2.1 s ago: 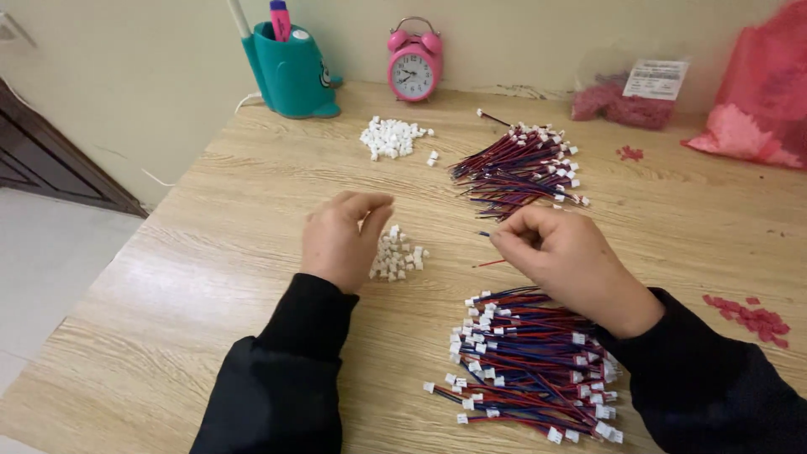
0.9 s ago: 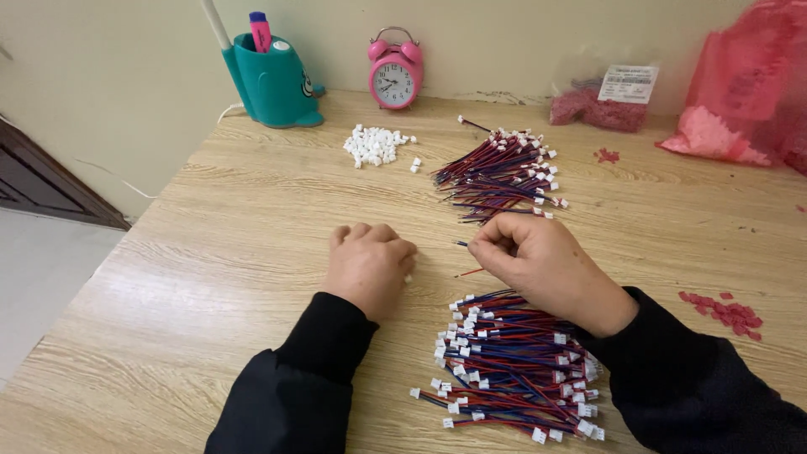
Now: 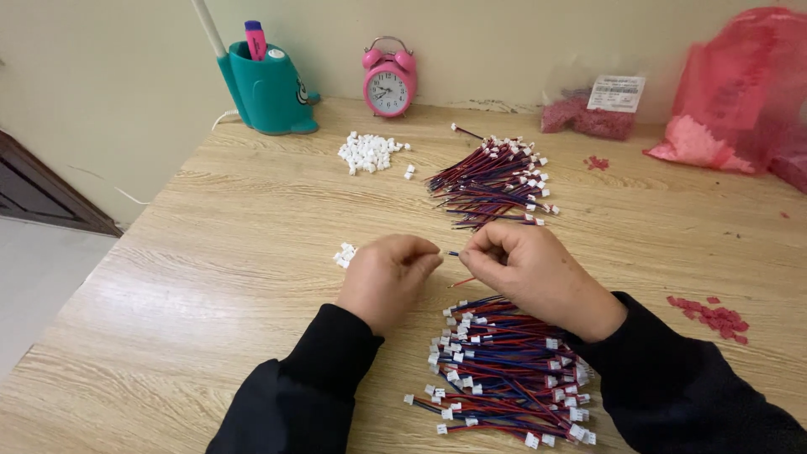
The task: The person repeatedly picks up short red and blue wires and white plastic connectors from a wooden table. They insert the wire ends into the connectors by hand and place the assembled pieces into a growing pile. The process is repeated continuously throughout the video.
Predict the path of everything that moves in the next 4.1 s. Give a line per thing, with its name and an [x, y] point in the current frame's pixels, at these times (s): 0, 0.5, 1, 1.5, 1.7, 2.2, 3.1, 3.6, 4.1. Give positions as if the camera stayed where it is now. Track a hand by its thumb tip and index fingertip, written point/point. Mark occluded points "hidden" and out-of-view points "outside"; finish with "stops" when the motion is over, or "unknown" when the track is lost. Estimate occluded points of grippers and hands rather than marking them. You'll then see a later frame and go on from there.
red and blue wire pair: [459, 256] [459, 253] [460, 253] [459, 252] [461, 254] [463, 256] [459, 264] [476, 255] [473, 254]
left hand: [438, 259]/[438, 250] [436, 253]/[442, 239] [436, 250]/[442, 238] [434, 250]/[438, 239] [437, 252]/[440, 242] [443, 256]/[443, 242] [452, 268]/[448, 246] [435, 252]/[436, 236] [436, 254]/[441, 242]

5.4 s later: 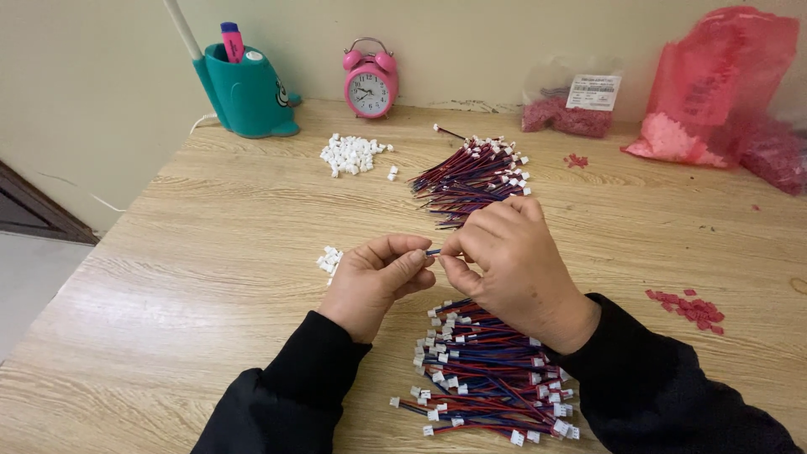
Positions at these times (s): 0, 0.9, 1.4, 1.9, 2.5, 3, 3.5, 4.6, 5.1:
red and blue wire pair: [439, 252] [436, 255] [437, 257] [500, 294] [486, 299] [486, 299] [486, 299] hidden hidden
red and blue wire pair: hidden hidden hidden [487, 218] [486, 218] [453, 264] [460, 238] [445, 248] [449, 257]
left hand: [421, 255]/[426, 244] [418, 256]/[425, 246] [425, 259]/[431, 249] [472, 303]/[476, 293] [458, 266]/[450, 233] [450, 267]/[447, 270] [415, 250]/[420, 255] [426, 252]/[431, 257] [405, 255]/[410, 246]
right hand: [447, 251]/[456, 260] [442, 251]/[452, 261] [441, 258]/[454, 264] [530, 221]/[529, 218] [521, 226]/[527, 224] [471, 264]/[475, 261] [510, 219]/[501, 210] [458, 242]/[454, 238] [455, 252]/[457, 261]

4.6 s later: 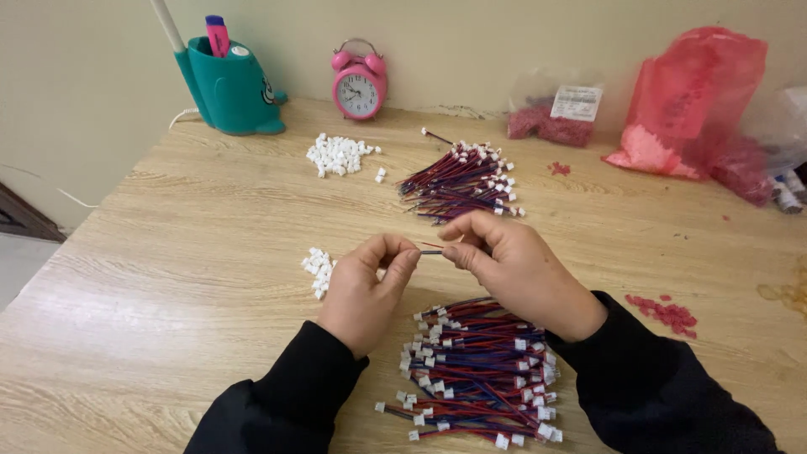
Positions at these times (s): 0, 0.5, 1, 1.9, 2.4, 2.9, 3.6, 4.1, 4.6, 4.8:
red and blue wire pair: [432, 250] [437, 259] [436, 264] [440, 266] [439, 266] [439, 264] [437, 261] stops
left hand: [413, 253]/[418, 258] [392, 256]/[397, 247] [395, 276]/[392, 272] [414, 263]/[413, 253] [414, 266]/[414, 254] [416, 265]/[414, 253] [415, 265]/[419, 252] [418, 267]/[419, 255] [423, 271]/[423, 256] [414, 262]/[415, 250]
right hand: [446, 244]/[442, 240] [442, 254]/[445, 262] [441, 260]/[443, 267] [450, 269]/[450, 279] [447, 268]/[453, 278] [446, 268]/[455, 276] [445, 264]/[451, 270] [442, 266]/[449, 273] [439, 265]/[446, 272] [441, 255]/[437, 264]

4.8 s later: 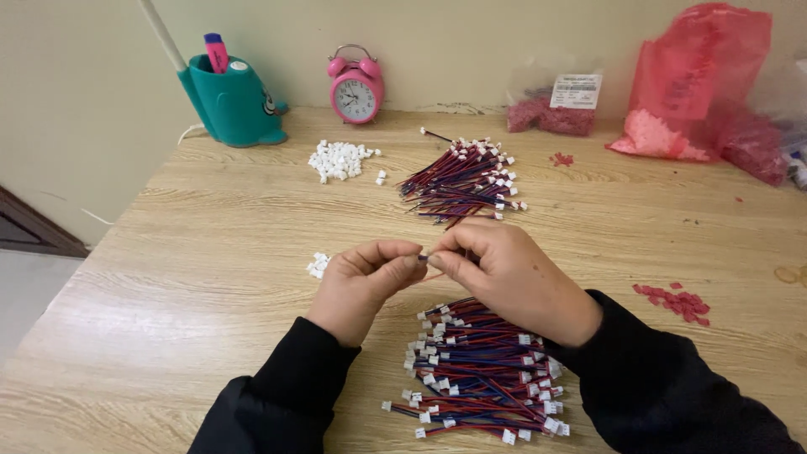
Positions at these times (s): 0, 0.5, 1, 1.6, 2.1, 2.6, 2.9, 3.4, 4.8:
red and blue wire pair: [430, 261] [426, 257] [433, 257] [425, 258] [478, 279] [481, 280] [439, 290] stops
small white plastic connector: [419, 259] [414, 258] [416, 259] [417, 258] [436, 277] [430, 284] stops
red and blue wire pair: hidden hidden hidden hidden hidden [471, 215] [464, 208] [432, 253] [430, 247]
left hand: [415, 262]/[417, 250] [410, 258]/[415, 246] [412, 261]/[419, 251] [413, 260]/[417, 249] [434, 278]/[439, 276] [438, 285]/[446, 280] [411, 252]/[408, 231] [428, 263]/[433, 254] [413, 251]/[419, 250]
right hand: [438, 254]/[435, 263] [433, 262]/[441, 268] [438, 256]/[453, 266] [432, 258]/[442, 268] [496, 205]/[492, 208] [489, 220]/[493, 220] [494, 215]/[497, 207] [433, 265]/[428, 239] [442, 241]/[439, 252]

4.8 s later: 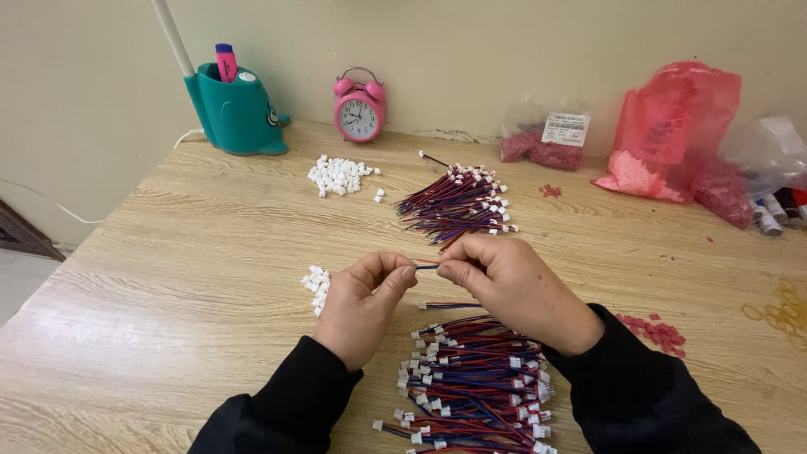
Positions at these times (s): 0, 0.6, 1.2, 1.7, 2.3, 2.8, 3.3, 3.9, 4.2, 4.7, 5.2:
red and blue wire pair: [429, 265] [421, 272] [424, 276] stops
small white plastic connector: hidden hidden hidden [397, 279] [403, 275] [398, 262] [407, 271] stops
left hand: [411, 268]/[416, 268] [403, 269]/[404, 263] [381, 301]/[376, 292] [395, 286]/[391, 277] [402, 280]/[407, 264] [391, 261]/[405, 254] [403, 269]/[410, 264] [405, 273]/[408, 267] stops
right hand: [442, 259]/[438, 270] [432, 272]/[432, 279] [430, 278]/[431, 286] [430, 286]/[432, 293] [437, 281]/[440, 289] stops

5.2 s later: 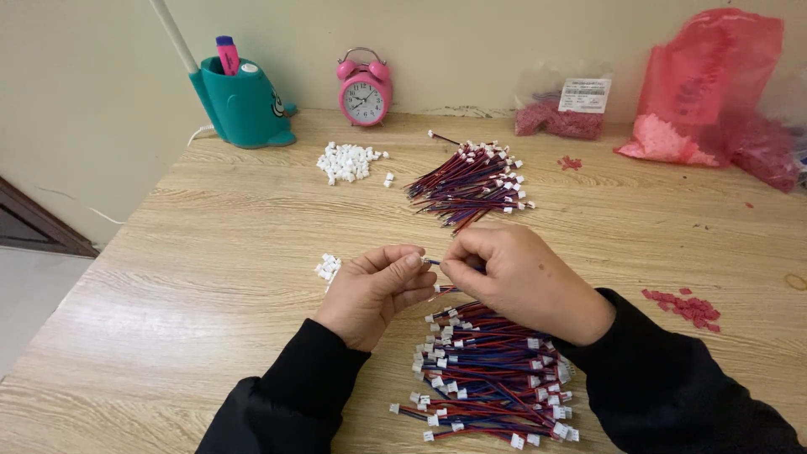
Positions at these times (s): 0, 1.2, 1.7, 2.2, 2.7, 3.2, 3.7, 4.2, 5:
red and blue wire pair: [438, 262] [434, 261] [432, 253] [433, 254] [434, 254] [431, 257] [488, 291] [488, 291] hidden
red and blue wire pair: hidden hidden hidden hidden hidden hidden [478, 208] [481, 210] [434, 258]
left hand: [416, 257]/[421, 255] [422, 260]/[425, 252] [409, 251]/[418, 244] [412, 253]/[420, 247] [412, 254]/[421, 246] [418, 259]/[425, 251] [442, 289]/[444, 266] [463, 313]/[474, 309] [431, 258]/[439, 261]
right hand: [444, 263]/[452, 271] [440, 257]/[445, 268] [435, 263]/[434, 269] [440, 256]/[448, 260] [440, 253]/[451, 261] [433, 259]/[445, 267] [522, 208]/[517, 205] [518, 216]/[517, 209] [433, 261]/[416, 231]

